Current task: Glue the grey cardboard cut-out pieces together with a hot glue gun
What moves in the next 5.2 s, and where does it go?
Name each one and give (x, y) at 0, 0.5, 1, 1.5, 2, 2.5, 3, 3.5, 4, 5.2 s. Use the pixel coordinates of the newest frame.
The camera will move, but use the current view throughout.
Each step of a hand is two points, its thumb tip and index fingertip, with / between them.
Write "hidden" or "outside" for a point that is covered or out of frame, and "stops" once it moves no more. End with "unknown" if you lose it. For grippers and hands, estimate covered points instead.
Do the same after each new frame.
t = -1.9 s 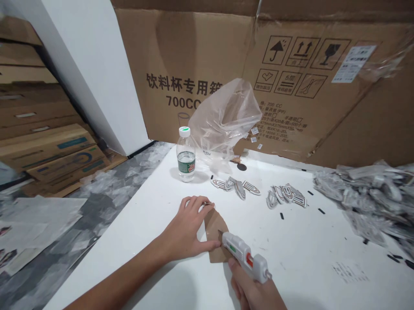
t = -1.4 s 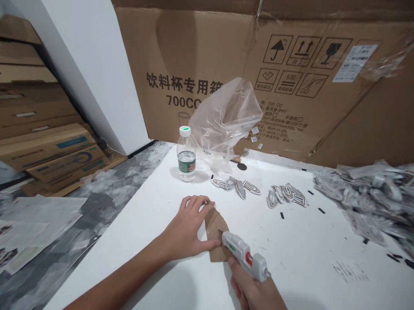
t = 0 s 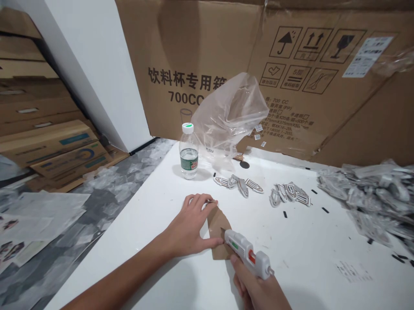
white hot glue gun: (248, 253) (248, 253) (247, 252) (249, 255) (251, 256) (256, 262) (276, 267) (295, 275) (282, 254) (266, 241)
brown cardboard cut-out piece: (218, 229) (218, 229) (218, 229) (219, 231) (219, 232) (220, 231) (221, 230) (207, 202) (208, 199) (208, 190)
left hand: (223, 241)/(220, 206) (222, 242)/(220, 206) (223, 241)/(220, 206) (222, 241)/(220, 206) (222, 240)/(220, 206) (221, 236)/(220, 206) (219, 235)/(219, 201) (201, 195)/(198, 178) (195, 189)/(195, 188) (208, 206)/(207, 203)
right hand: (226, 256)/(243, 285) (225, 256)/(243, 285) (226, 256)/(239, 280) (228, 259)/(242, 289) (230, 261)/(236, 278) (232, 260)/(244, 296) (256, 259)/(242, 276) (270, 258)/(262, 282) (265, 247)/(248, 268) (278, 232)/(239, 250)

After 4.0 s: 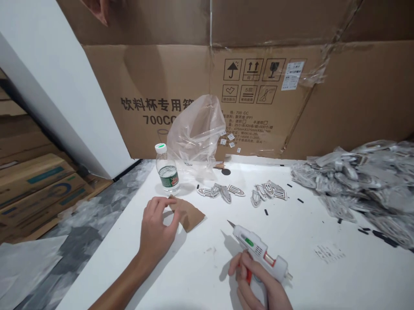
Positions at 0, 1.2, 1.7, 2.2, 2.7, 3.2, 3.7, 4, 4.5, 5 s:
white hot glue gun: (259, 253) (246, 244) (240, 241) (241, 243) (237, 247) (236, 247) (235, 248) (234, 247) stops
brown cardboard cut-out piece: (188, 214) (189, 205) (205, 208) (205, 208) (187, 213) (185, 217) (187, 221) (204, 217) (209, 215) (210, 215)
left hand: (175, 207)/(176, 205) (192, 221)/(190, 219) (196, 200)/(191, 207) unknown
right hand: (243, 249)/(231, 276) (255, 233)/(224, 260) (228, 256)/(215, 250) (233, 251)/(213, 251) (227, 268)/(214, 260) (225, 271)/(213, 262) (224, 268)/(214, 263) (223, 270)/(212, 264) (222, 254)/(211, 258) (221, 247)/(215, 257)

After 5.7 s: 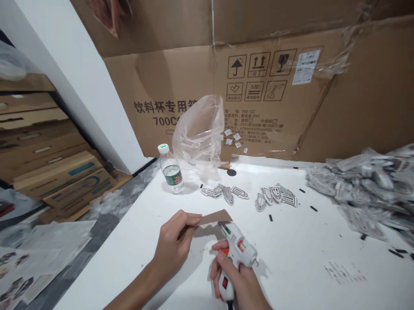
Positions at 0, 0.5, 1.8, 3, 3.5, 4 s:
brown cardboard cut-out piece: (212, 220) (211, 222) (204, 215) (210, 221) (197, 215) (205, 215)
left hand: (194, 222)/(199, 226) (192, 223)/(197, 227) (202, 217)/(194, 220) (195, 225)/(200, 232) (188, 212)/(185, 206) (197, 206)/(192, 215)
right hand: (220, 248)/(213, 250) (221, 251)/(214, 251) (216, 253)/(215, 257) (220, 253)/(215, 256) (223, 254)/(217, 253) (222, 259)/(214, 246)

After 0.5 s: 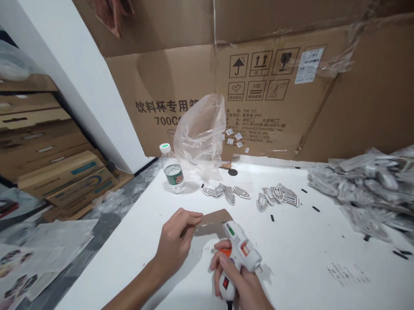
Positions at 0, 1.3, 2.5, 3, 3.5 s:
brown cardboard cut-out piece: (212, 222) (205, 215) (211, 221) (198, 214) (206, 215)
left hand: (193, 222)/(199, 227) (203, 217)/(195, 220) (196, 225)/(201, 231) (189, 212)/(187, 206) (198, 206)/(194, 214)

